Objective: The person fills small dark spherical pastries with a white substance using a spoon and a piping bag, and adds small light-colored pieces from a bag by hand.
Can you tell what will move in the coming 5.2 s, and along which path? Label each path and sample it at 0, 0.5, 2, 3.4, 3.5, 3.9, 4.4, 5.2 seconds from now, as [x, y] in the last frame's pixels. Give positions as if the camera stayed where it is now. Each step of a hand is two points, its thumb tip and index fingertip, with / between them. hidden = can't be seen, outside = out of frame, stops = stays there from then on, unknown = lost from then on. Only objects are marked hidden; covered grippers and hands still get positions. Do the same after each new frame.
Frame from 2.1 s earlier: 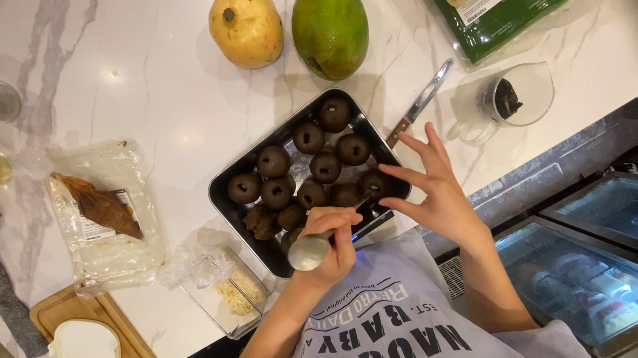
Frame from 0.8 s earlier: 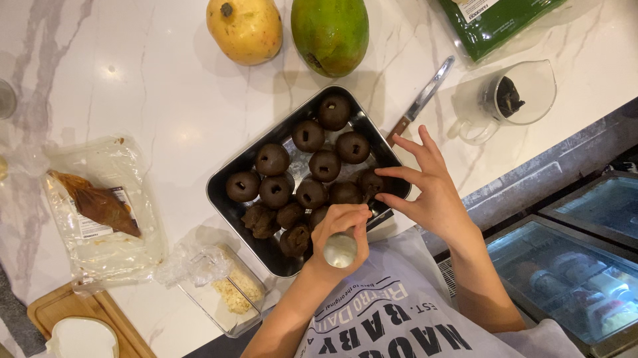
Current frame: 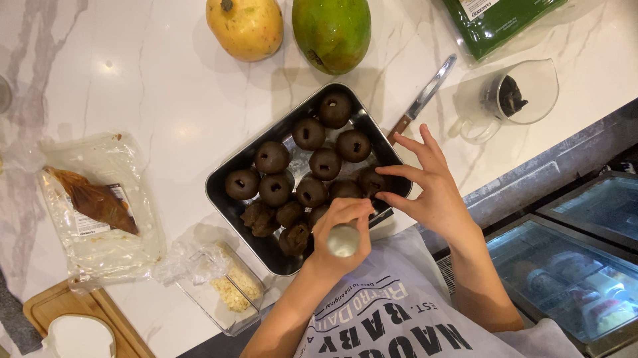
long metal spoon: [349, 231] [344, 237] [289, 175] [349, 124] [355, 119] [322, 157] [332, 151] [339, 152]
left hand: [365, 212]/[364, 205] [361, 214]/[360, 212] [311, 157]/[307, 150] [341, 130]/[350, 107] [344, 125]/[354, 107] [339, 135]/[339, 119] [348, 147]/[348, 114] [347, 142]/[349, 112]
right hand: [382, 198]/[379, 172] [382, 200]/[380, 173] [374, 158]/[377, 128] [351, 135]/[350, 102] stops

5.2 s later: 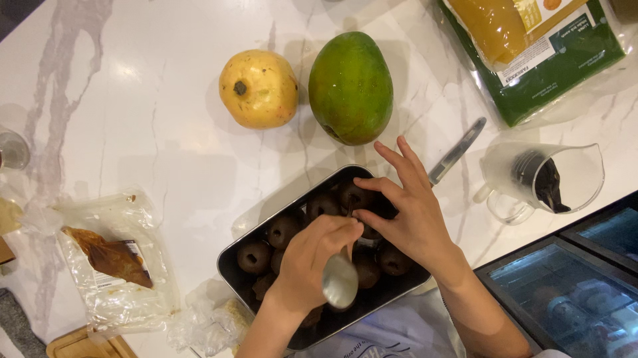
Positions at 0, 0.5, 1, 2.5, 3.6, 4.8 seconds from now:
long metal spoon: [343, 266] [343, 267] [323, 273] [249, 289] [229, 310] [342, 335]
left hand: [353, 244]/[355, 227] [357, 245]/[357, 224] [344, 241]/[342, 238] [271, 263]/[259, 264] [252, 278]/[242, 277] [358, 310]/[342, 307]
right hand: [357, 217]/[357, 184] [359, 217]/[357, 183] [360, 217]/[359, 184] [349, 226]/[350, 189] [352, 236]/[348, 209] [364, 261]/[358, 236]

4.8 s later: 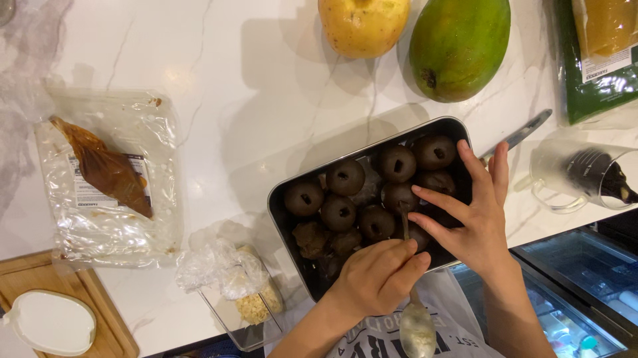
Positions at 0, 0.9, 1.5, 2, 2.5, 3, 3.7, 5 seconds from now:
long metal spoon: [412, 283] [406, 284] [264, 254] [279, 263] [298, 246] [335, 232] [338, 227] [127, 327]
left hand: [426, 261]/[421, 254] [413, 254]/[418, 250] [282, 238]/[273, 235] [301, 240]/[294, 238] [298, 248]/[291, 248] [354, 207]/[354, 197] [364, 192]/[360, 180] [115, 325]/[103, 314]
right hand: [413, 219]/[419, 191] [414, 217]/[420, 190] [392, 227]/[382, 194] [376, 222]/[367, 200] [369, 226]/[360, 201] [370, 230]/[360, 203] [369, 228]/[360, 203] [385, 233]/[382, 222]

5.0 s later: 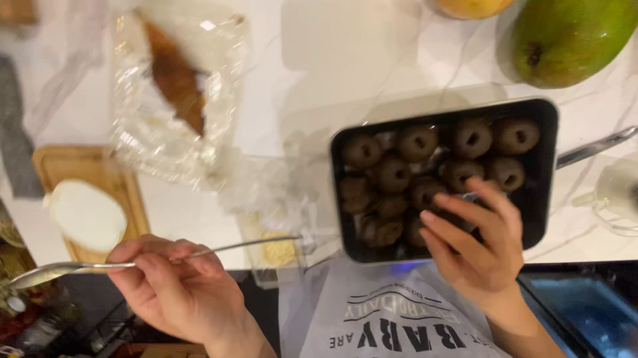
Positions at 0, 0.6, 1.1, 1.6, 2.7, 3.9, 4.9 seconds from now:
long metal spoon: [155, 262] [101, 319] [112, 319] [135, 314] [247, 224] [411, 163] [438, 160]
left hand: [144, 257]/[134, 243] [91, 315]/[92, 302] [111, 317]/[109, 303] [134, 309]/[134, 296] [259, 221]/[251, 206] [449, 154]/[463, 144] [464, 149]/[479, 143]
right hand: [423, 226]/[425, 213] [290, 239]/[289, 233] [294, 255]/[290, 252] [284, 262]/[281, 256] [463, 157]/[472, 147] [452, 172]/[475, 142] [451, 173]/[474, 142]

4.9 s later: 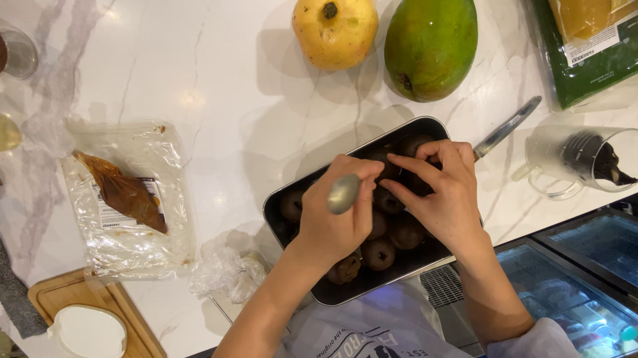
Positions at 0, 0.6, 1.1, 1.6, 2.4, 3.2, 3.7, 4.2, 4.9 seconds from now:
long metal spoon: [349, 189] [386, 176] [364, 204] [371, 194] [338, 258] [153, 243] [218, 133] [184, 168] [113, 238]
piping bag with brown filling: [124, 193] [124, 193] [124, 193] [124, 193] [124, 193] [124, 193] [124, 193] [173, 186] outside
left hand: [368, 173]/[376, 165] [380, 171]/[385, 156] [370, 183]/[378, 172] [376, 178]/[382, 166] [353, 217]/[357, 212] [147, 249]/[133, 222] [219, 149]/[213, 152] [178, 124]/[166, 130] outside
right hand: [387, 186]/[393, 156] [390, 185]/[396, 158] [389, 187]/[394, 158] [388, 187]/[394, 157] [390, 187]/[394, 156] [474, 231]/[494, 219] [401, 308]/[419, 301] [376, 343]/[393, 339] outside

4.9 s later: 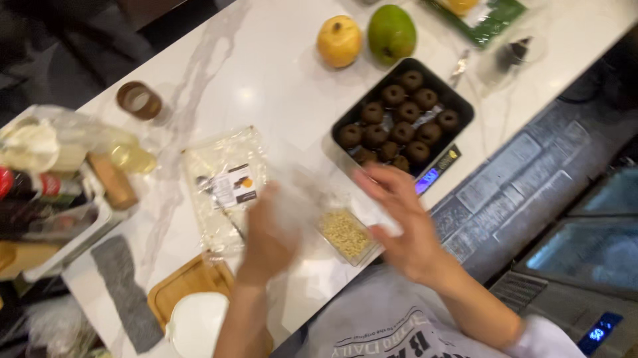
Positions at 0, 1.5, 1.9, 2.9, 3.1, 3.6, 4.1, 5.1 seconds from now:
piping bag with brown filling: [287, 209] outside outside outside [498, 25] [471, 116] [462, 86] [471, 101]
dark spherical pastry: [448, 120] [448, 120] [462, 119] [474, 136] [474, 141] [477, 145] stops
left hand: [298, 205]/[311, 208] [323, 115]/[356, 122] [354, 115]/[375, 112] [368, 129]/[423, 137] [404, 116]/[452, 135] [538, 34]/[514, 109] [494, 41]/[491, 117] [515, 34]/[505, 106]
right hand: [373, 223]/[365, 182] [478, 113]/[475, 84] [467, 131]/[463, 103] [485, 160]/[451, 114] [483, 166]/[446, 121] [488, 168]/[443, 125] [489, 170]/[440, 129] [489, 170]/[440, 131]

